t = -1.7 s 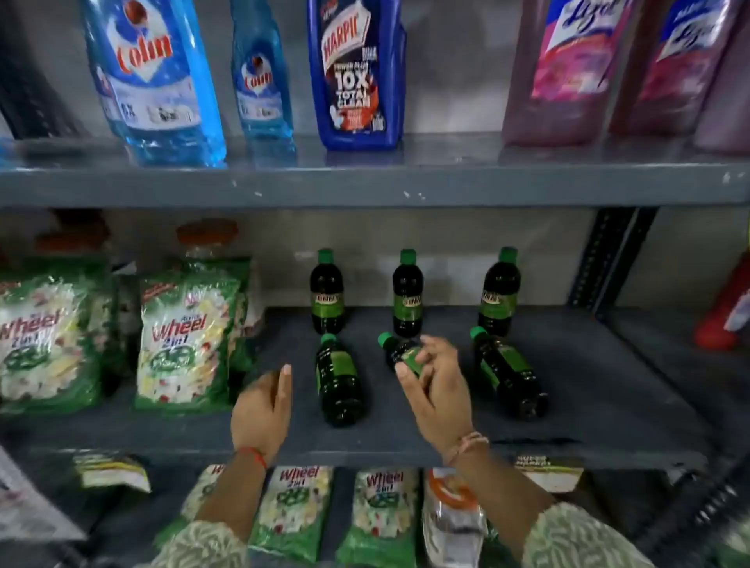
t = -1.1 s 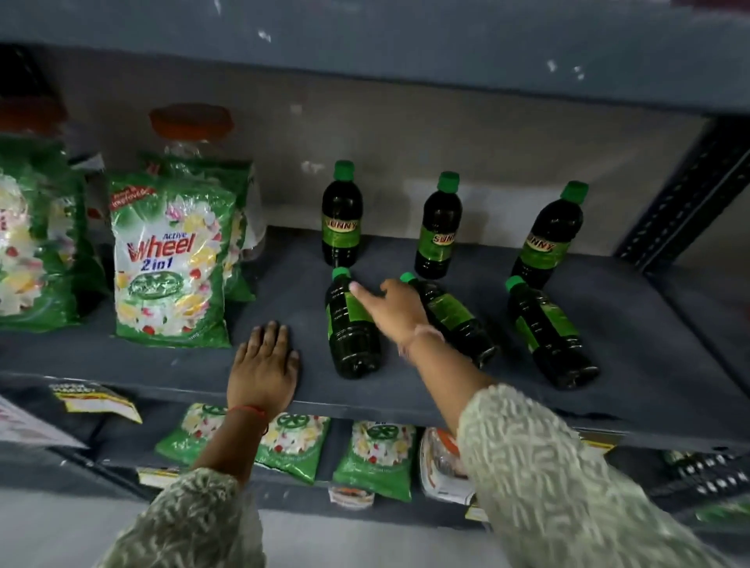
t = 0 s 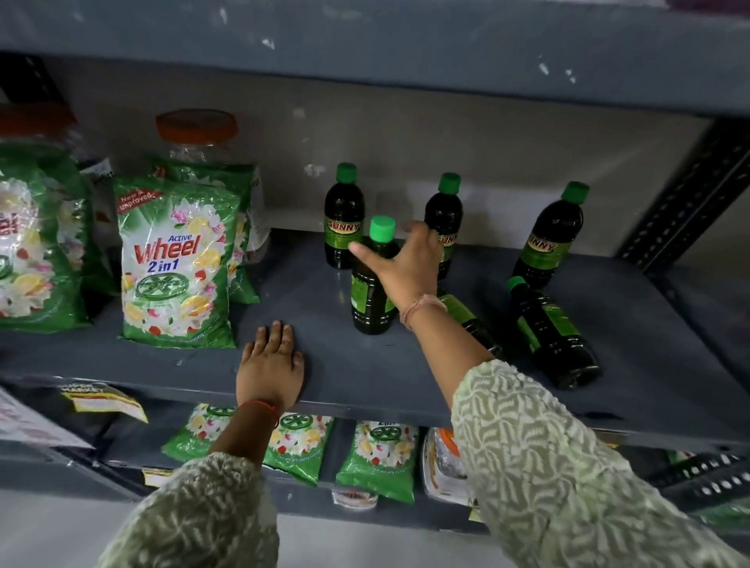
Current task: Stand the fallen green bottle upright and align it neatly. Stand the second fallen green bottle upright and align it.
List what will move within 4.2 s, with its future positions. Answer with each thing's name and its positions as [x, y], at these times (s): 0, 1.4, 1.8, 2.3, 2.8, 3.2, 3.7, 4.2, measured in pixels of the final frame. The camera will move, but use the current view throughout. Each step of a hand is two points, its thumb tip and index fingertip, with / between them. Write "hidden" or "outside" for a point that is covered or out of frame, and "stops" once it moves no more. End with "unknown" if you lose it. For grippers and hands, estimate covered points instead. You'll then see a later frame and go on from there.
dark Sunny bottle with green cap: [374, 280] [383, 278] [387, 340] stops
dark Sunny bottle with green cap: [462, 319] [462, 319] [455, 322] [450, 325] [457, 286] [455, 288] stops
left hand: [296, 347]/[287, 319] [305, 343]/[291, 314] [305, 344]/[292, 316] [313, 341]/[294, 315] stops
right hand: [350, 248]/[397, 231] [376, 278]/[385, 241] [379, 345]/[385, 298] [407, 301]/[430, 284] [430, 271]/[478, 254] [431, 263]/[484, 263] [440, 267]/[474, 245] [457, 293]/[455, 253]

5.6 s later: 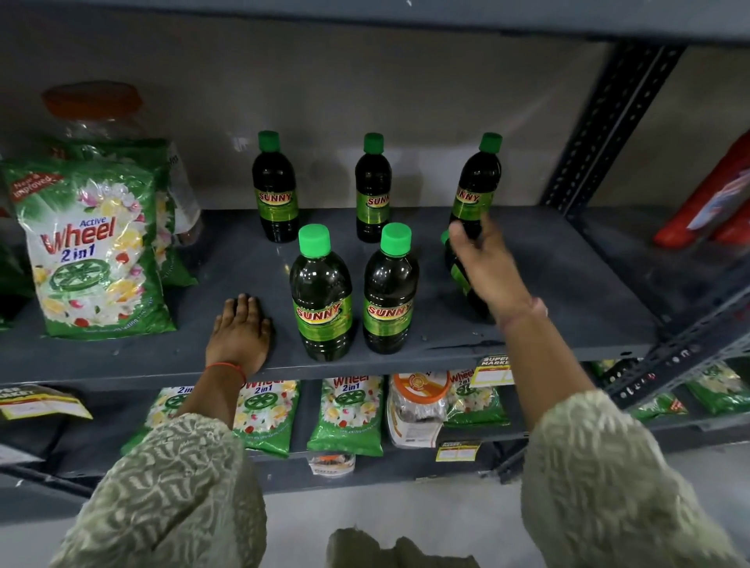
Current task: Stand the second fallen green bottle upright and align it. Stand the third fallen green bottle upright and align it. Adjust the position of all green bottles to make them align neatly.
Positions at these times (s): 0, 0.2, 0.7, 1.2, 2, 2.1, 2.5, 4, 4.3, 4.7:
dark Sunny bottle with green cap: [465, 279] [478, 277] [463, 228] [460, 235] [447, 245] [446, 246] [447, 247] [462, 293] [489, 295] [549, 292]
left hand: [265, 317]/[250, 294] [265, 317]/[250, 294] [266, 317]/[251, 292] [268, 315]/[252, 290] [265, 318]/[250, 292] [266, 318]/[250, 292] [266, 318]/[251, 292] [431, 362]/[380, 329] [409, 343]/[361, 330] [424, 348]/[378, 329]
right hand: [442, 227]/[463, 216] [439, 259]/[466, 255] [440, 231]/[478, 224] [443, 213]/[465, 210] [449, 244]/[447, 211] [459, 244]/[449, 212] [445, 243]/[441, 212] [435, 347]/[474, 309] [462, 346]/[497, 312] [514, 346]/[546, 312]

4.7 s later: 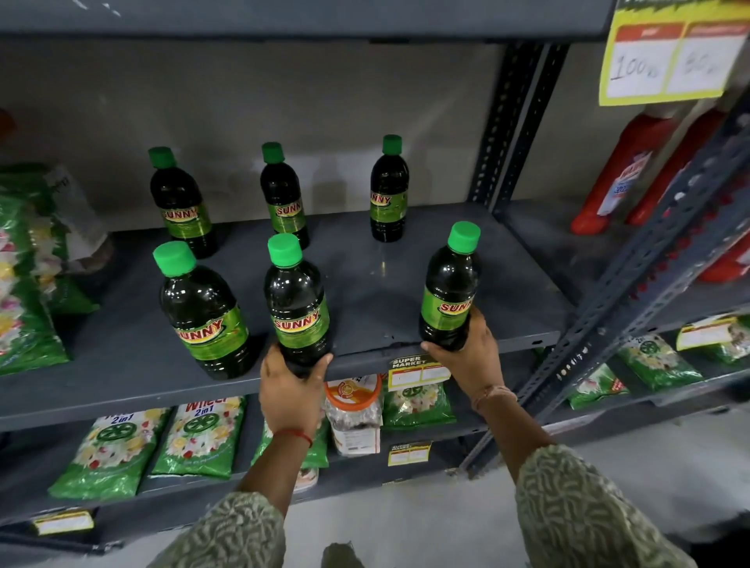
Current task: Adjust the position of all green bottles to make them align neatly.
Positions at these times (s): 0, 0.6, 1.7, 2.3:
dark Sunny bottle with green cap: [204, 315] [204, 315] [140, 323] [140, 323]
left hand: [330, 356]/[284, 341] [337, 352]/[284, 344] [186, 373]/[129, 348] [188, 373]/[133, 345]
right hand: [423, 345]/[455, 309] [428, 350]/[468, 324] [283, 365]/[316, 324] [277, 369]/[325, 316]

